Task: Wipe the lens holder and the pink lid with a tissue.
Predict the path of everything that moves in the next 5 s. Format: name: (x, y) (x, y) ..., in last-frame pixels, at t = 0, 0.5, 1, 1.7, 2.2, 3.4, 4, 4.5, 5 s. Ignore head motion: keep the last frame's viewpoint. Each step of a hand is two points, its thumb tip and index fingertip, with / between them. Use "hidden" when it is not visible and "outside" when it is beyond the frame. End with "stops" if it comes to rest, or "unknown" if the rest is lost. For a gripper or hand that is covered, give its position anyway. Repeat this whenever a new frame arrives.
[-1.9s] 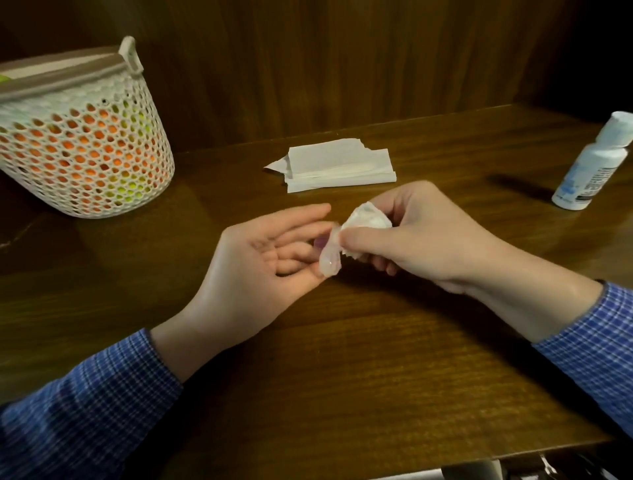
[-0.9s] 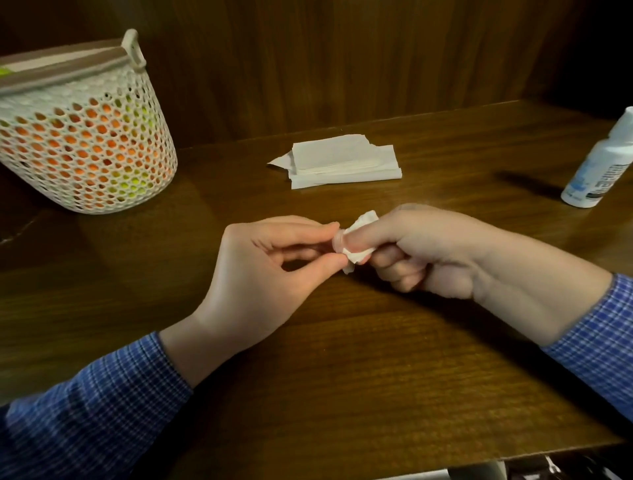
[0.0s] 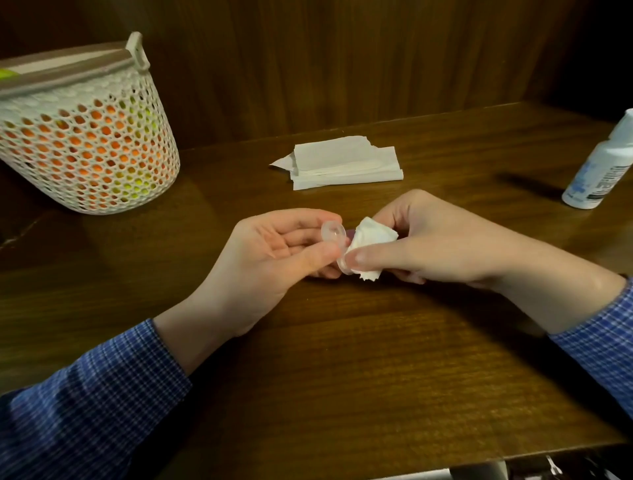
clear contact lens holder: (339, 245) (332, 260) (328, 226) (334, 264) (334, 253) (327, 275) (320, 235) stops
small folded white tissue: (370, 243) (354, 258) (360, 223) (362, 238) (362, 226) (348, 246) (356, 206) (352, 226) (354, 226)
left hand: (331, 245)/(343, 216) (327, 253)/(350, 239) (329, 239)/(323, 197) (329, 251)/(352, 250) (331, 255)/(339, 225) (327, 259)/(348, 266) (314, 230)/(332, 201) (321, 244)/(333, 215) (331, 241)/(329, 208)
right hand: (340, 254)/(358, 271) (328, 267)/(332, 271) (332, 233)/(340, 248) (338, 240)/(337, 242) (321, 240)/(336, 258) (328, 253)/(339, 257) (333, 219)/(341, 243) (323, 244)/(332, 252) (319, 248)/(328, 258)

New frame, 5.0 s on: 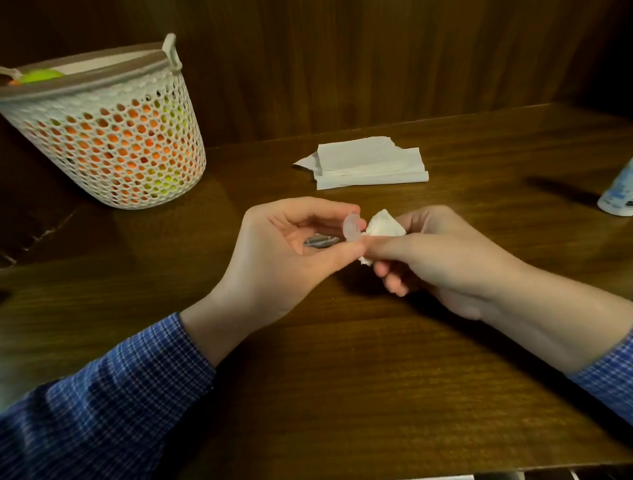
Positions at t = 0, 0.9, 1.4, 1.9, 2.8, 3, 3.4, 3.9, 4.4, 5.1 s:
clear contact lens holder: (354, 234) (368, 263) (357, 263) (359, 247) (355, 255) (359, 263) (355, 245) (330, 219) (324, 287) (326, 283)
small folded white tissue: (383, 228) (390, 232) (389, 227) (382, 230) (380, 217) (382, 229) (388, 207) (374, 212) (387, 207) (412, 200)
left hand: (360, 242)/(359, 209) (356, 249)/(375, 247) (351, 251)/(366, 237) (355, 246)/(366, 224) (353, 240)/(375, 242) (357, 245)/(380, 247) (355, 249)/(358, 211) (335, 220)/(327, 167) (339, 292)/(338, 257) (337, 282)/(349, 251)
right hand: (347, 248)/(356, 259) (363, 235)/(363, 232) (358, 235)/(372, 245) (359, 237)/(358, 253) (363, 227)/(361, 228) (359, 237)/(359, 234) (353, 226)/(362, 245) (348, 226)/(345, 233) (372, 230)/(368, 226) (411, 208)/(393, 214)

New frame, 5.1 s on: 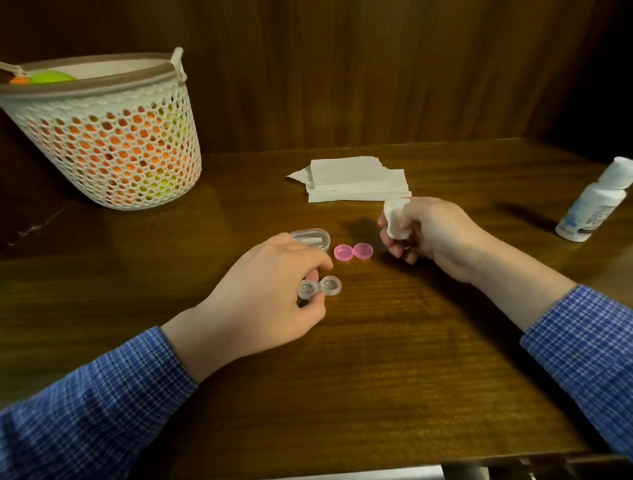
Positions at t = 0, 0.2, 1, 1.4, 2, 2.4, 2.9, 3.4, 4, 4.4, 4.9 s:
small folded white tissue: (397, 217) (392, 219) (384, 230) (380, 240) (359, 229) (357, 246) (349, 244) (367, 241) (362, 239) (356, 240) (361, 251)
pink lid: (363, 251) (363, 251) (336, 243) (333, 253) (328, 241) (328, 244) (329, 249) (337, 251) (332, 241) stops
left hand: (326, 289)/(338, 260) (330, 287)/(333, 245) (324, 235)/(345, 247) (334, 238)/(359, 252) (324, 244)/(348, 235) (331, 257)/(348, 265) (328, 263)/(335, 233) (332, 238)/(346, 263) (329, 254)/(342, 233) (334, 254)/(342, 230) (335, 254)/(349, 273)
right hand: (395, 224)/(379, 228) (378, 217)/(373, 231) (332, 251)/(330, 238) (328, 259)/(323, 241) (344, 233)/(337, 237) (336, 249)/(335, 243) (324, 246)/(331, 269) (343, 242)/(337, 246) (333, 234)/(337, 248) (325, 240)/(326, 256) (338, 250)/(332, 249)

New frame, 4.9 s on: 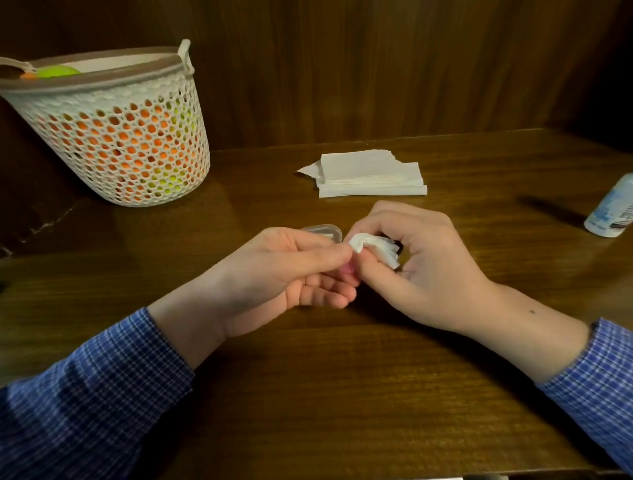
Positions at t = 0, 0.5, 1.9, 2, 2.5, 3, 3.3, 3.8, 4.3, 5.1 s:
small folded white tissue: (376, 247) (377, 232) (374, 234) (378, 234) (402, 213) (414, 217) (427, 219) (389, 237) (404, 215) (405, 214)
pink lid: (346, 241) (347, 238) (352, 241) (345, 230) (356, 218) (360, 215) (396, 231) hidden hidden hidden
pink lid: (356, 250) (356, 250) (356, 250) (356, 250) (356, 250) (356, 250) (356, 250) (356, 250) (345, 221) (343, 222)
left hand: (349, 251)/(364, 270) (346, 255)/(351, 222) (350, 254)/(353, 224) (347, 249)/(350, 221) (356, 223)/(358, 195) (358, 217)/(375, 210) (316, 222)/(319, 203) (304, 224)/(310, 204) (332, 221)/(355, 233) (339, 217)/(358, 228)
right hand: (351, 247)/(345, 245) (346, 228)/(342, 231) (342, 244)/(351, 266) (353, 238)/(359, 247) (378, 229)/(354, 204) (359, 223)/(349, 208) (384, 231)/(391, 227) (346, 254)/(355, 230) (342, 225)/(341, 217) (395, 219)/(394, 209)

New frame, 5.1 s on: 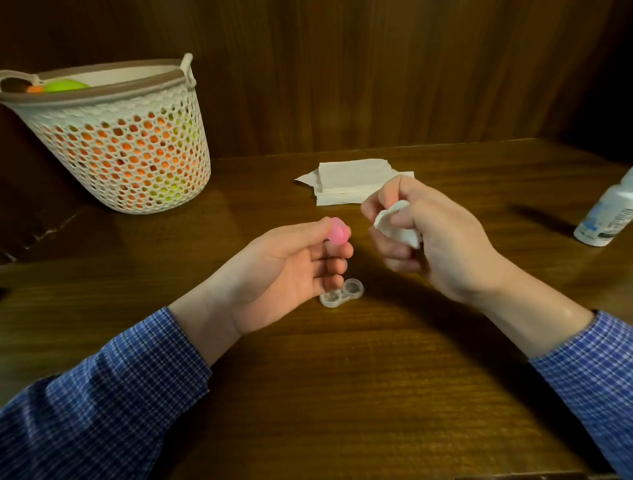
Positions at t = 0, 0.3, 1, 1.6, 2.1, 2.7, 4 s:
small folded white tissue: (397, 225) (369, 231) (359, 240) (368, 271) (373, 261) (367, 266) (369, 259)
pink lid: (337, 232) (338, 235) (337, 240) (349, 248) (353, 240) (347, 242) (347, 249)
left hand: (333, 226)/(352, 237) (340, 228)/(364, 237) (340, 230)/(359, 243) (349, 262)/(355, 251) (342, 237)/(349, 222) (344, 253)/(358, 240) (344, 250)/(364, 249)
right hand: (388, 229)/(386, 219) (353, 228)/(350, 238) (351, 233)/(344, 228) (351, 256)/(336, 249) (350, 248)/(345, 243) (352, 255)/(349, 250) (348, 249)/(347, 236)

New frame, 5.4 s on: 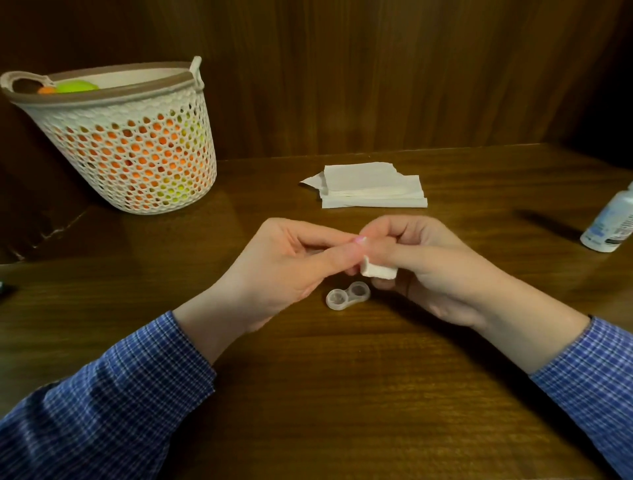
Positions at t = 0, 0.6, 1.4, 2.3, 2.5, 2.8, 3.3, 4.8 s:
small folded white tissue: (378, 267) (385, 254) (388, 252) (397, 226) (397, 234) (399, 222) (379, 199) (300, 203)
pink lid: (361, 241) (364, 259) (368, 243) (339, 219) (346, 230) (350, 239) (329, 221) (364, 239)
left hand: (351, 250)/(371, 248) (360, 254)/(372, 275) (360, 253)/(380, 252) (352, 219)/(356, 232) (348, 226)/(370, 235) (354, 233)/(365, 255) (329, 213)/(349, 227) (357, 290)/(350, 263)
right hand: (357, 250)/(351, 250) (363, 264)/(380, 233) (367, 254)/(372, 225) (379, 217)/(366, 221) (389, 231)/(370, 225) (388, 199)/(385, 227) (381, 200)/(375, 195) (360, 249)/(354, 218)

